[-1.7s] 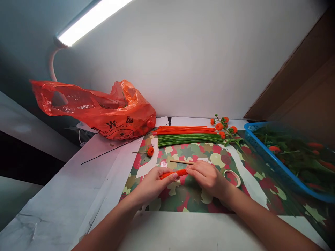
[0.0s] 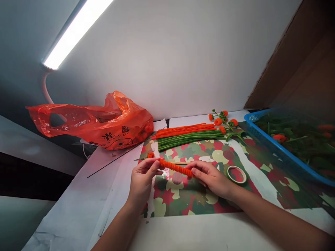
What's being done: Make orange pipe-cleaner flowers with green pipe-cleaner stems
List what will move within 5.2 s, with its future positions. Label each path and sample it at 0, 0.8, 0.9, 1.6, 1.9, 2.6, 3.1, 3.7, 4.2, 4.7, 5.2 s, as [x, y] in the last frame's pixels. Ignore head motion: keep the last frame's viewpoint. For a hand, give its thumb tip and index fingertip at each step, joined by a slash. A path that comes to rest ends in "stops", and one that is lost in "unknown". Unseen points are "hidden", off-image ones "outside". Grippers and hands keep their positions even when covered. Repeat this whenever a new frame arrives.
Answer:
coiled orange pipe cleaner: [176, 167] [164, 164] [165, 165] [176, 167] [188, 179] [188, 184] [182, 184] [184, 190] [183, 191] [185, 190] [189, 191]
wooden stick: [177, 168] [170, 166] [169, 166] [174, 166] [185, 178] [187, 183] [182, 184] [183, 189] [183, 191] [185, 190] [189, 191]
left hand: [159, 161]/[159, 160] [156, 161]/[156, 158] [158, 162]/[157, 158] [162, 164]/[162, 161] [176, 177]/[172, 176] [188, 187]/[188, 185] [188, 188]/[185, 189] [186, 194]/[187, 189] [187, 194]/[184, 192] [187, 193]/[185, 189] [188, 193]/[189, 190]
right hand: [190, 169]/[185, 171] [188, 173]/[192, 178] [189, 173]/[192, 177] [192, 171]/[195, 171] [190, 183]/[186, 178] [188, 174]/[187, 192] [186, 182]/[192, 193] [191, 186]/[190, 204] [187, 186]/[194, 197] [186, 185]/[192, 201] [194, 191]/[197, 199]

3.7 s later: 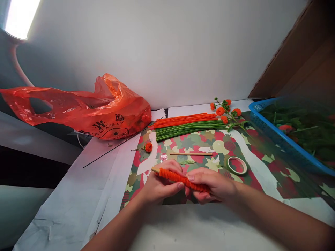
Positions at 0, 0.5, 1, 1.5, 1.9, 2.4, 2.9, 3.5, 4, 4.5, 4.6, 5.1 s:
coiled orange pipe cleaner: [183, 181] [181, 182] [184, 180] [188, 182] [189, 183] [190, 183] [188, 179] [179, 173] [178, 173] [187, 177] [187, 181] [183, 173]
wooden stick: [182, 180] [181, 182] [184, 180] [188, 182] [190, 185] [190, 184] [189, 181] [179, 173] [178, 173] [186, 177] [187, 180] [183, 173]
left hand: [185, 184]/[185, 180] [186, 184]/[183, 183] [185, 184]/[184, 180] [187, 184]/[188, 181] [186, 178]/[188, 169] [187, 180]/[187, 169] [186, 177]/[186, 167] [184, 176]/[182, 173] [184, 173]/[180, 174] [179, 179]/[178, 174] [183, 180]/[181, 180] [183, 170]/[179, 177]
right hand: [190, 177]/[189, 194] [185, 178]/[192, 188] [185, 176]/[190, 192] [193, 182]/[196, 190] [193, 179]/[186, 180] [192, 177]/[189, 181] [191, 172]/[187, 172] [186, 182]/[187, 190] [185, 182]/[189, 190] [190, 173]/[186, 193] [188, 176]/[185, 193] [186, 177]/[189, 186]

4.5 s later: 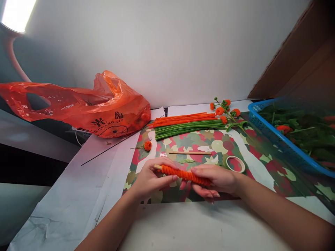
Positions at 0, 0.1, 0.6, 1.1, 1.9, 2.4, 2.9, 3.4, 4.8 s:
coiled orange pipe cleaner: [186, 176] [187, 179] [182, 171] [185, 177] [183, 168] [183, 168] [182, 170] [183, 169] [188, 165]
wooden stick: [185, 175] [186, 178] [182, 171] [184, 177] [183, 168] [183, 168] [182, 170] [183, 169] [186, 166]
left hand: [178, 177]/[177, 172] [182, 178]/[180, 178] [182, 169]/[178, 175] [184, 177]/[185, 178] [184, 172]/[186, 170] [185, 170]/[185, 172] [186, 170]/[184, 175] [158, 152]/[169, 148] [179, 168]/[176, 172]
right hand: [189, 172]/[185, 191] [187, 174]/[184, 191] [185, 175]/[188, 184] [187, 174]/[185, 194] [181, 171]/[184, 183] [181, 171]/[184, 182] [180, 173]/[183, 185] [184, 170]/[186, 182] [198, 161]/[202, 169]

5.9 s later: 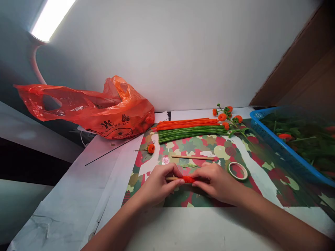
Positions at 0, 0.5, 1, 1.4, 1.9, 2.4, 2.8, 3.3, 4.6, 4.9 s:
coiled orange pipe cleaner: [191, 180] [188, 180] [187, 185] [190, 182] [187, 171] [189, 169] [189, 173] stops
wooden stick: [188, 180] hidden hidden hidden [187, 171] [190, 169] [190, 174] [189, 171] [191, 173] [192, 174]
left hand: [184, 180]/[178, 182] [188, 179]/[183, 180] [188, 181]/[181, 185] [189, 177]/[181, 182] [179, 173]/[177, 166] [175, 164]/[176, 161] [178, 168]/[174, 167] [176, 167]/[173, 169] [171, 159]/[170, 163] [173, 162]/[171, 165]
right hand: [194, 181]/[191, 184] [193, 182]/[188, 184] [194, 185]/[188, 185] [195, 182]/[189, 181] [193, 174]/[193, 178] [190, 174]/[194, 177] [193, 178]/[193, 181] [195, 170]/[190, 170] [199, 175]/[207, 195] [203, 175]/[207, 190]

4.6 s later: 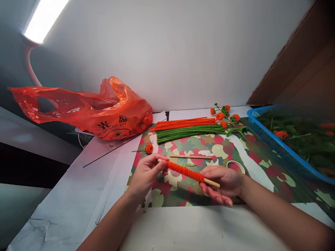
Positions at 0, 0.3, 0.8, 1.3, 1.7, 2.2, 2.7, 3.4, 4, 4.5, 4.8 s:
coiled orange pipe cleaner: [186, 172] [187, 172] [185, 175] [185, 176] [187, 176] [188, 175] [184, 173] [182, 166] [182, 168] [182, 173] [180, 177]
wooden stick: [189, 173] [190, 173] [190, 177] [186, 178] [185, 175] [187, 174] [185, 173] [181, 166] [182, 168] [184, 171] [183, 173]
left hand: [169, 159]/[168, 163] [171, 162]/[169, 165] [171, 159]/[170, 170] [181, 164]/[175, 176] [186, 168]/[183, 177] [184, 165]/[182, 175] [173, 162]/[175, 166] [180, 173]/[180, 163] [179, 173]/[180, 173] [183, 174]/[182, 178] [183, 172]/[180, 179]
right hand: [197, 174]/[205, 194] [201, 174]/[205, 189] [192, 179]/[197, 190] [182, 180]/[191, 187] [182, 180]/[186, 187] [187, 176]/[194, 186] [188, 178]/[194, 186] [198, 158]/[198, 163] [198, 157]/[198, 161] [197, 159]/[199, 164] [198, 158]/[199, 163]

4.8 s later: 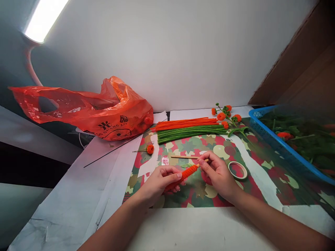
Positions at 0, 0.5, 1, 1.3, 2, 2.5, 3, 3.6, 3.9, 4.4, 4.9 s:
coiled orange pipe cleaner: [181, 178] [182, 181] [176, 194] [172, 193] [174, 170] [180, 178] [183, 172] [156, 148] [158, 150] stops
wooden stick: [185, 174] [185, 178] [180, 190] [190, 172] [198, 146] [194, 144] stops
green pipe cleaner: hidden hidden hidden hidden hidden hidden [189, 117] [220, 150] [218, 159] [221, 162] [219, 164]
left hand: [184, 173]/[182, 180] [187, 177]/[189, 187] [188, 179]/[191, 188] [184, 173]/[181, 188] [176, 163]/[178, 157] [177, 169]/[184, 159] [181, 174]/[180, 159] [151, 149]/[149, 141] [152, 149]/[152, 141] [157, 151]/[152, 144] [157, 151]/[151, 145]
right hand: [199, 158]/[201, 164] [198, 160]/[200, 166] [192, 170]/[194, 175] [205, 147]/[205, 152] [213, 146]/[211, 145] [182, 131]/[182, 133] [189, 117]/[185, 119] [217, 154]/[211, 152] [212, 160]/[207, 159] [210, 163]/[205, 164] [209, 165]/[204, 165]

